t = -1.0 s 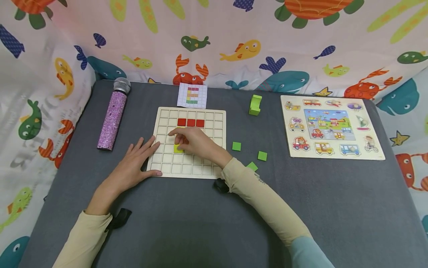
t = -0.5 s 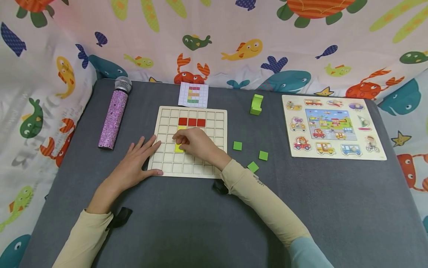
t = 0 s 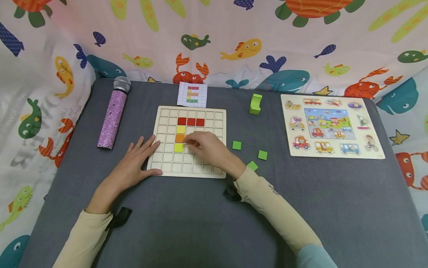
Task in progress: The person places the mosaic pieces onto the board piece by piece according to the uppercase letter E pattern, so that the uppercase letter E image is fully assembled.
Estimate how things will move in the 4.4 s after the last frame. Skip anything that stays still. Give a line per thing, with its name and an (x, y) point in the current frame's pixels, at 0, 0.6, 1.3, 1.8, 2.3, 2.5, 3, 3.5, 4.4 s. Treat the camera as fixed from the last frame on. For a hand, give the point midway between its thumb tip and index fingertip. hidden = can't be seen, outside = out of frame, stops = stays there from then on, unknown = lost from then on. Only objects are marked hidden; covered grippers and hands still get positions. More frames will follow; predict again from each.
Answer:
green square mosaic tile: (237, 145) (237, 145) (234, 143) (207, 147) (181, 155) (177, 157) stops
right hand: (189, 145) (236, 139) (232, 140) (205, 144) (178, 150) (174, 152) (174, 154) (180, 153) (252, 145)

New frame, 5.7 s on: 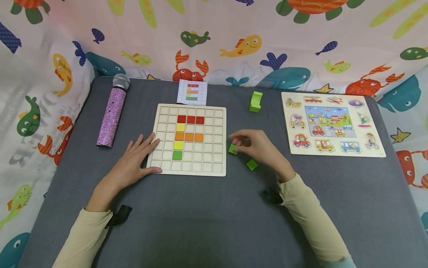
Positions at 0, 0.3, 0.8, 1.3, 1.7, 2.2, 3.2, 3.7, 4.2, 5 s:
green square mosaic tile: (233, 149) (215, 151) (189, 154) stops
green square mosaic tile: (252, 165) (252, 165) (252, 165) (252, 165) (252, 165) (253, 165) (255, 166) (254, 168) (253, 167) (204, 156)
right hand: (233, 144) (215, 147) (189, 150) (186, 152) (186, 152) (213, 149) (250, 161) (252, 166) (249, 161) (204, 151)

